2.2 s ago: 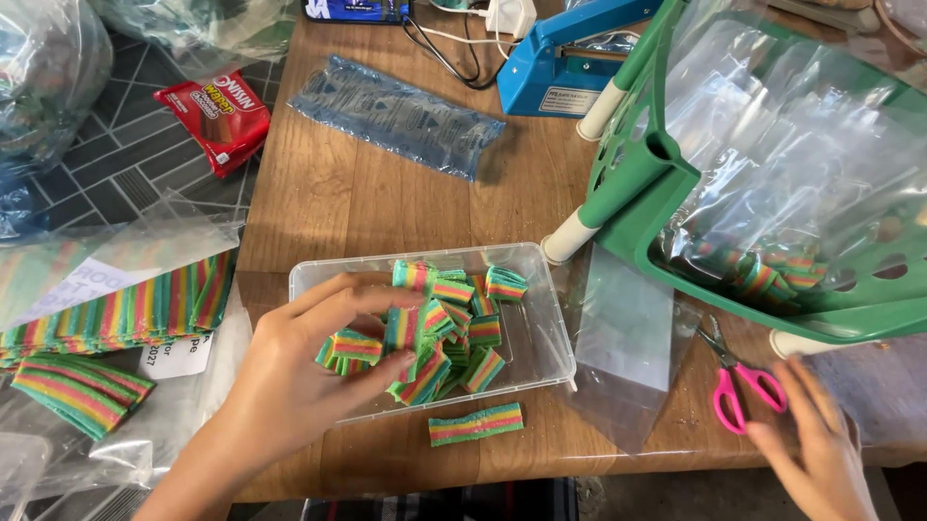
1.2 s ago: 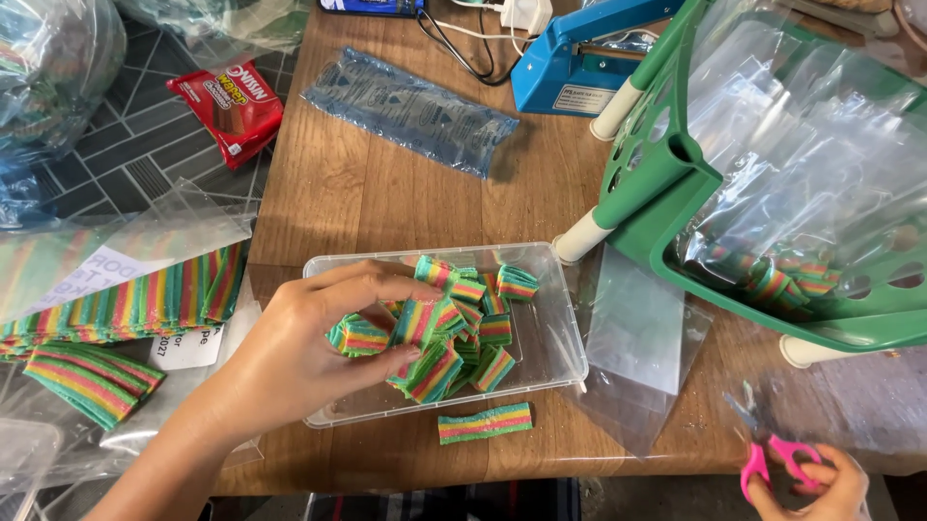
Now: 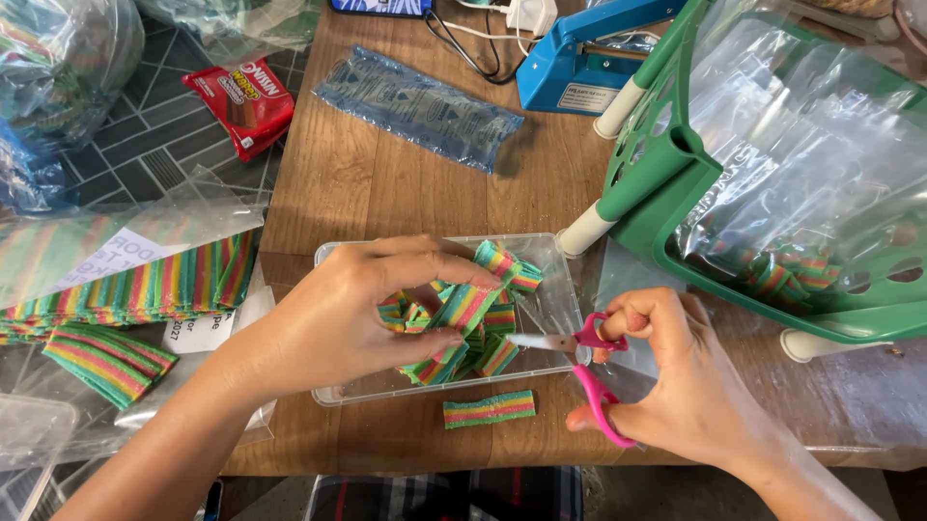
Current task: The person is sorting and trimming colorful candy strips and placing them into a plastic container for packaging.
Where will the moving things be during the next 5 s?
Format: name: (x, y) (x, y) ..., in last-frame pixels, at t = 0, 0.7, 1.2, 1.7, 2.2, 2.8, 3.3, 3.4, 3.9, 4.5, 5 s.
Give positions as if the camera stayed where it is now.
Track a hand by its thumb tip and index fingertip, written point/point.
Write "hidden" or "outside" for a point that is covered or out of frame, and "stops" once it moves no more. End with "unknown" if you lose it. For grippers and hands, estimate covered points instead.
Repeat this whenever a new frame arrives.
pink-handled scissors: (584, 359) (600, 357) (578, 372) (564, 372) (566, 371) (567, 369) (562, 369) (560, 371) (558, 368) (555, 358) (561, 358)
short stack of rainbow candy strips: (465, 308) (459, 303) (493, 322) (502, 325) (513, 325) stops
left hand: (462, 335)/(497, 289) (456, 328)/(489, 279) (485, 354)/(528, 298) (490, 359)/(537, 309) (495, 361)/(548, 315) (498, 356)/(549, 310) (493, 356)/(542, 309) (493, 359)/(542, 311) (491, 363)/(546, 310) (498, 356)/(550, 304) (495, 357)/(555, 302)
right hand: (571, 433)/(633, 333) (586, 426)/(634, 322) (560, 456)/(606, 354) (550, 451)/(580, 352) (555, 465)/(544, 326) (557, 447)/(589, 340) (552, 438)/(573, 341) (553, 439)/(569, 341) (552, 441)/(571, 338) (553, 437)/(588, 347) (551, 431)/(608, 348)

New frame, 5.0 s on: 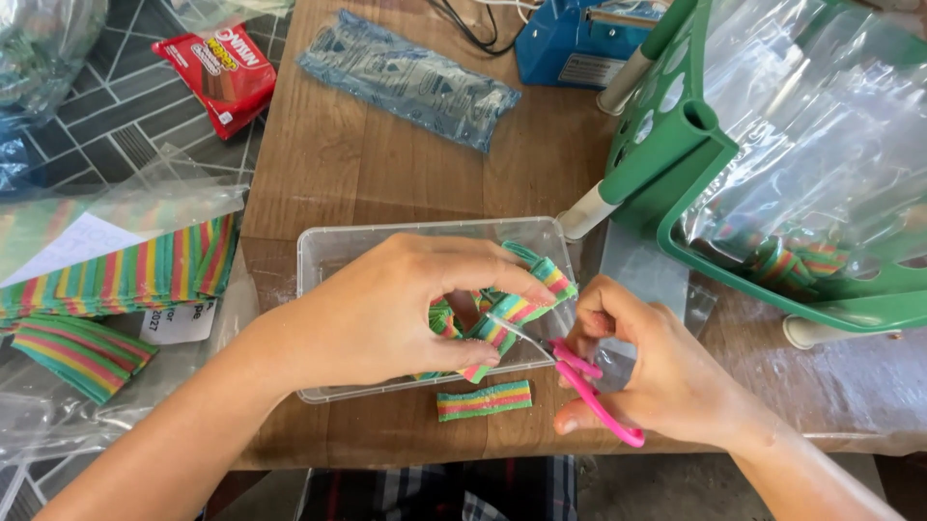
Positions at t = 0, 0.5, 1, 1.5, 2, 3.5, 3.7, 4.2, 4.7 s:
pink-handled scissors: (562, 365) (564, 369) (724, 366) (745, 378) stops
short stack of rainbow candy strips: (504, 324) (499, 321) (422, 304) hidden hidden hidden hidden hidden hidden
bunch of rainbow candy strips: (84, 355) (84, 355) (84, 355) (84, 355) (111, 370) (468, 334) (460, 339) (480, 328) (505, 350)
left hand: (490, 354)/(555, 296) (480, 365)/(550, 292) (407, 337)/(408, 316) (99, 307)/(106, 254) (62, 376)/(124, 334) (456, 312)/(469, 304) (380, 279)/(407, 266) (458, 319)/(458, 305) (486, 348)/(490, 338)
right hand: (548, 427)/(609, 340) (548, 410)/(637, 382) (679, 431)/(754, 352) (758, 389)/(802, 354) (720, 360)/(726, 349) (502, 316)/(511, 301) (552, 394)/(548, 384) (511, 350)/(520, 339) (522, 347)/(542, 341)

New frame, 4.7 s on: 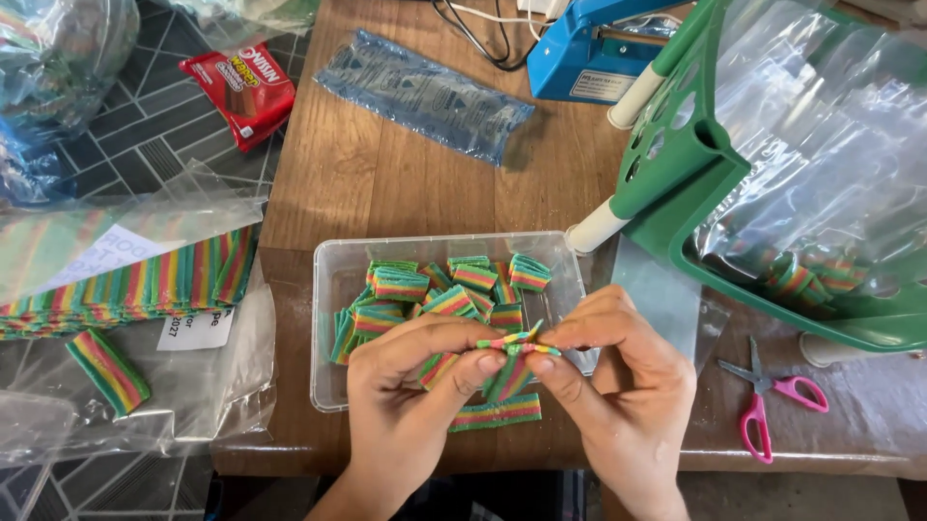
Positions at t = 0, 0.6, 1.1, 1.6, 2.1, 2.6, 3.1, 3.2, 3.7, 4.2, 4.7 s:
bunch of rainbow candy strips: (514, 359) (522, 364) (513, 364) (580, 420) (550, 393) (574, 391) (574, 392) (569, 397) (565, 405) (589, 410) (580, 417)
single rainbow candy strip: (109, 372) (109, 372) (109, 372) (109, 372) (109, 372) (109, 372) (109, 372) (109, 372) (109, 372) (110, 382) (123, 387)
left hand: (496, 357)/(500, 348) (508, 368)/(513, 362) (468, 338)/(479, 352) (424, 325)/(429, 317) (521, 376)/(535, 366) (543, 388)/(555, 382) (543, 394)/(556, 388) (542, 395)/(553, 388) (452, 416)/(461, 359) (53, 399)/(115, 376) (112, 393)/(132, 370)
right hand: (531, 357)/(551, 351) (534, 362)/(559, 358) (536, 379)/(551, 377) (615, 440)/(626, 426) (559, 397)/(577, 391) (576, 397)/(588, 386) (578, 405)/(586, 392) (574, 403)/(585, 392) (594, 409)/(589, 397) (616, 418)/(608, 396) (586, 415)/(585, 400)

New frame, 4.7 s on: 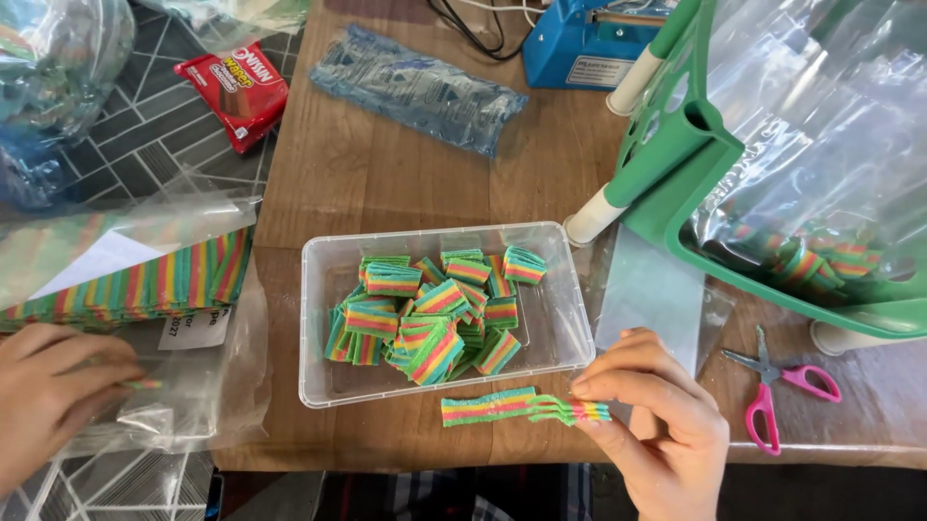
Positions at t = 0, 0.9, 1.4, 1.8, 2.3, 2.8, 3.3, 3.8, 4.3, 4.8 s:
bunch of rainbow candy strips: (571, 411) (542, 396) (541, 402) (530, 418) (525, 432) (524, 431) (612, 395) (588, 391) (577, 399) (573, 400)
single rainbow candy strip: (133, 384) (536, 369) (543, 375) (538, 400) hidden hidden hidden hidden hidden hidden
left hand: (122, 389)/(140, 367) (503, 380)/(517, 369) (503, 389)/(525, 385) (529, 448)/(523, 405) (524, 440)/(509, 421) (492, 460)/(472, 381) (116, 320)/(113, 288) (202, 313)/(218, 290) (218, 296)/(222, 294) (221, 283)/(234, 269)
right hand: (579, 409)/(579, 393) (539, 403)/(559, 378) (539, 405)/(557, 383) (549, 417)/(543, 364) (533, 449)/(534, 403) (540, 445)/(534, 413) (629, 400)/(634, 369) (599, 390)/(607, 368) (588, 404)/(589, 378) (583, 406)/(585, 383)

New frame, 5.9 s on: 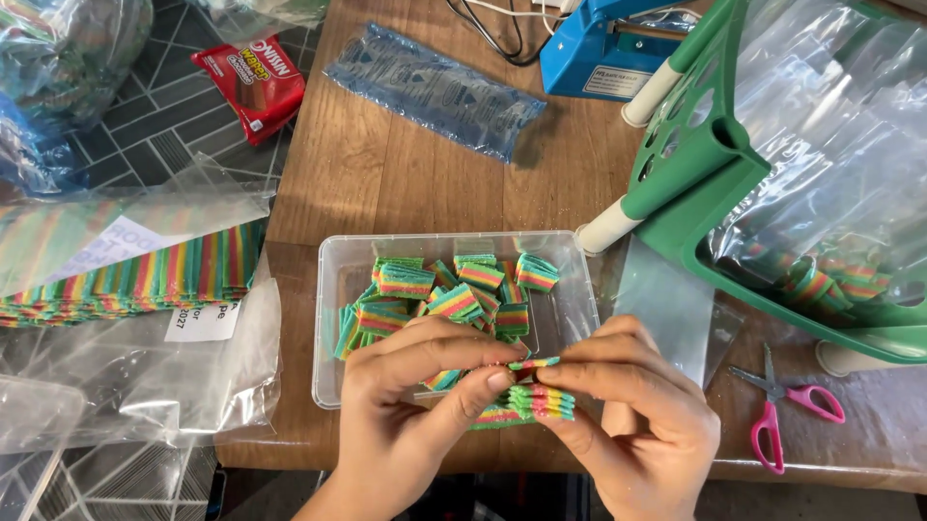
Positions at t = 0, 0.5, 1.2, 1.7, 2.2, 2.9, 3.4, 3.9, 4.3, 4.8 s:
pink-handled scissors: (779, 402) (779, 402) (779, 402) (779, 402) (779, 402) (785, 406) (813, 446) (870, 448) (706, 415) (583, 363)
bunch of rainbow candy strips: (540, 399) (537, 405) (549, 412) (567, 431) (570, 388) (467, 308) (437, 294) (430, 288) (456, 291) (488, 311)
single rainbow candy strip: (530, 365) (542, 380) hidden hidden hidden hidden hidden hidden hidden hidden
left hand: (508, 375)/(517, 362) (505, 386)/(522, 380) (520, 410)/(535, 395) (545, 474)/(530, 418) (555, 428)/(555, 426) (476, 360)/(475, 302) (445, 342)/(447, 286) (434, 338)/(441, 280) (459, 342)/(472, 277) (477, 368)/(508, 308)
right hand: (539, 406)/(547, 374) (540, 407)/(563, 391) (559, 413)/(555, 365) (595, 442)/(574, 406) (607, 401)/(600, 362) (786, 427)/(821, 395) (805, 481)/(868, 434) (888, 500)/(854, 454) (678, 441)/(752, 301) (594, 457)/(605, 320)

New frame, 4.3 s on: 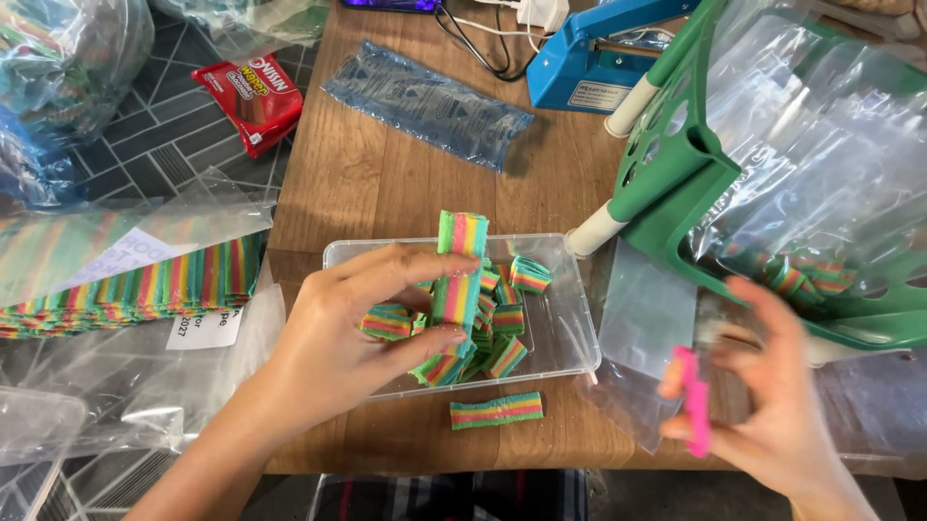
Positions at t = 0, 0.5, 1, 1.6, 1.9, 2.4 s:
pink-handled scissors: (692, 398) (577, 352) (568, 350) stops
bunch of rainbow candy strips: (458, 284) (488, 302) (505, 305) (510, 299) (514, 294) (519, 296)
left hand: (460, 332)/(472, 269) (478, 356)/(507, 297) (489, 363)/(521, 310) (495, 358)/(526, 298) (497, 351)/(530, 292) (500, 351)/(538, 293)
right hand: (667, 426)/(731, 291) (589, 442)/(596, 312) (569, 437)/(572, 307) (568, 436)/(567, 309) (569, 434)/(567, 307) (573, 426)/(569, 303)

